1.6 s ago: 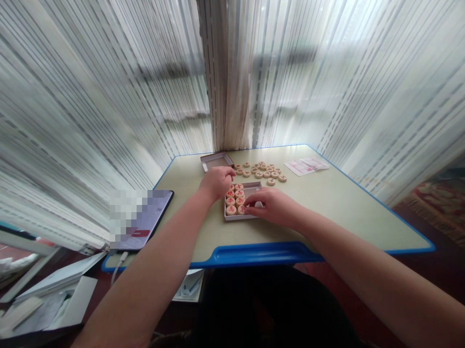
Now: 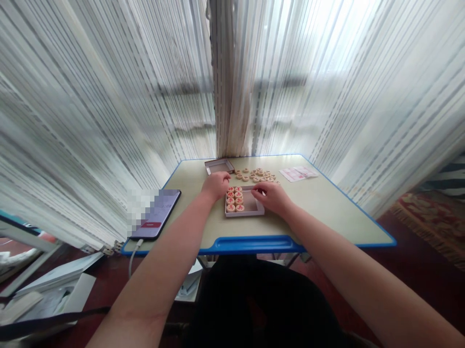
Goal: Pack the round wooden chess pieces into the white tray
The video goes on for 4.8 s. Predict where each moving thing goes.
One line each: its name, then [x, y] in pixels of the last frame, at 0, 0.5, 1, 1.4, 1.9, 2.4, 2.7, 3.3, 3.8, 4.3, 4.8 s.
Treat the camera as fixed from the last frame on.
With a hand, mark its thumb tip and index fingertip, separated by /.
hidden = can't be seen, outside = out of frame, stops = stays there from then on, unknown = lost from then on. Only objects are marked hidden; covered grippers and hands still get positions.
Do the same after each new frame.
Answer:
round wooden chess piece with dark character: hidden hidden hidden hidden hidden hidden hidden hidden [270, 175] [277, 184] [278, 184]
left hand: [225, 180]/[231, 179] [218, 182]/[223, 183] [220, 180]/[224, 182] [226, 177]/[231, 175] [241, 165]/[242, 175] [237, 164]/[242, 177] [239, 164]/[242, 179] [235, 177]/[239, 179] [233, 179]/[237, 177] [235, 177]/[239, 179] [236, 180]/[237, 174]
right hand: [253, 191]/[252, 193] [273, 179]/[271, 175] [274, 180]/[273, 176] [271, 181]/[269, 178] [267, 179]/[268, 178] [267, 173]/[267, 176] [268, 172]/[266, 176] [267, 173]/[264, 176] [278, 176]/[267, 172] [280, 176]/[273, 166] [283, 175]/[279, 177]

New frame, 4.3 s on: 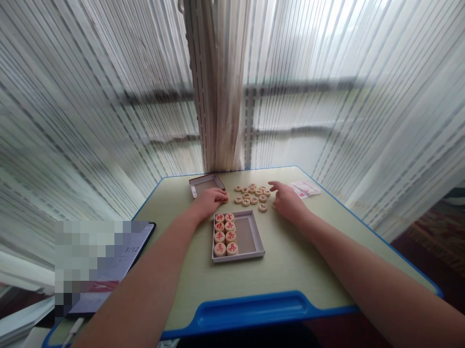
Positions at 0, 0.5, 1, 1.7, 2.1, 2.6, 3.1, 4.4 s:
round wooden chess piece with dark character: hidden hidden hidden hidden [255, 203] [255, 201] [248, 224] [246, 218]
right hand: [277, 195]/[268, 182] [281, 194]/[276, 196] [250, 202]/[244, 197] [257, 199]/[252, 196] [259, 200]/[253, 197] [252, 200]/[251, 197] [245, 226]/[246, 222] [246, 217]/[246, 217]

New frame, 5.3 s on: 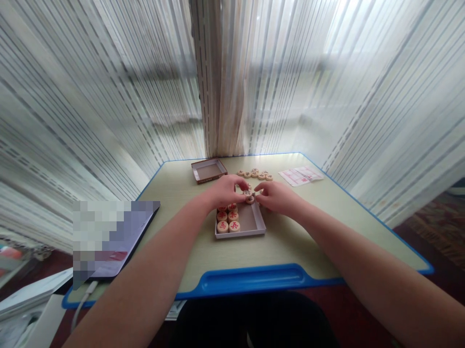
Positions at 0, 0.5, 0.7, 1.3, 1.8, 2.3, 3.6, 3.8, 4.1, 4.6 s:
left hand: [250, 198]/[249, 191] [251, 199]/[251, 193] [251, 200]/[252, 196] [254, 201]/[252, 197] [251, 200]/[251, 197] [232, 178]/[236, 176] [241, 165]/[245, 172] [243, 168]/[246, 178] [244, 169]/[243, 178] [246, 177]/[242, 188]
right hand: [256, 196]/[254, 193] [255, 196]/[252, 196] [257, 196]/[252, 195] [259, 196]/[252, 195] [269, 176]/[264, 173] [263, 175]/[263, 170] [255, 181]/[250, 178] [256, 181]/[250, 180] stops

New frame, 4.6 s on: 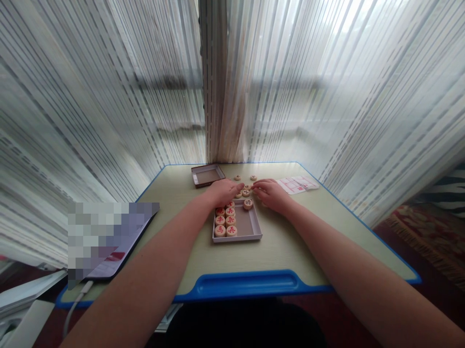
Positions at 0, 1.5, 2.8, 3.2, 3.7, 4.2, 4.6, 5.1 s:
round wooden chess piece with dark character: [241, 187] [247, 188] [253, 190] [254, 190] [253, 191] [254, 192] [248, 211] [246, 217]
left hand: [244, 183]/[240, 194] [247, 184]/[248, 192] [251, 197]/[253, 183] [255, 197]/[256, 189] [256, 198]/[253, 188] [257, 199]/[253, 191] [251, 219]/[243, 211] [247, 218]/[244, 216]
right hand: [254, 188]/[250, 189] [250, 188]/[251, 190] [254, 187]/[257, 193] [255, 187]/[259, 195] [256, 188]/[259, 194] [258, 184]/[258, 195] [272, 169]/[267, 185] [268, 170]/[267, 185]

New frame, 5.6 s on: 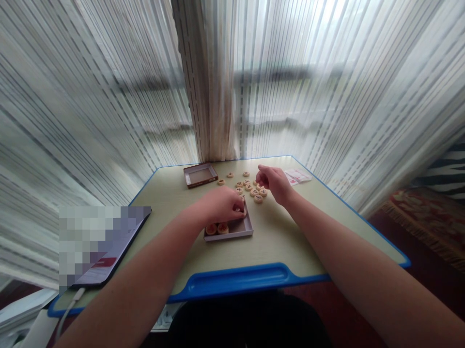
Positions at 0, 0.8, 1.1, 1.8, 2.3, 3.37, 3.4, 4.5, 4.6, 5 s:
round wooden chess piece with dark character: hidden hidden hidden hidden hidden [249, 192] [248, 192] [240, 204] stops
left hand: [245, 215]/[242, 213] [243, 210]/[241, 210] [241, 210]/[239, 211] [236, 205]/[236, 207] [242, 211]/[241, 210] [231, 200]/[231, 201] [230, 197]/[230, 199] [233, 197]/[234, 199] [232, 201]/[233, 203] [238, 210]/[236, 209]
right hand: [258, 164]/[258, 180] [257, 171]/[261, 184] [264, 177]/[261, 176] [253, 193]/[256, 190] [253, 190]/[256, 189] [250, 194]/[250, 192] [250, 194]/[250, 192] [245, 210]/[240, 205] stops

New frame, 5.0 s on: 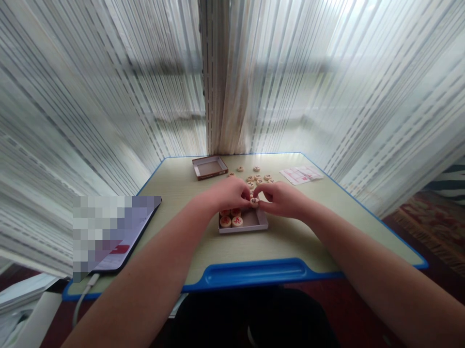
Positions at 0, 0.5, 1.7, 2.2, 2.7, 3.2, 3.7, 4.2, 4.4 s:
left hand: [252, 205]/[248, 204] [248, 204]/[249, 202] [245, 189]/[245, 190] [241, 179]/[241, 181] [237, 200]/[234, 200] [234, 202]/[236, 202] [236, 203]/[236, 203] [237, 206]/[238, 204] [238, 212]/[238, 208]
right hand: [258, 203]/[254, 200] [256, 204]/[255, 201] [264, 184]/[262, 186] [256, 181]/[251, 180] [257, 180]/[252, 182] [258, 180]/[252, 182] [258, 183]/[255, 184] stops

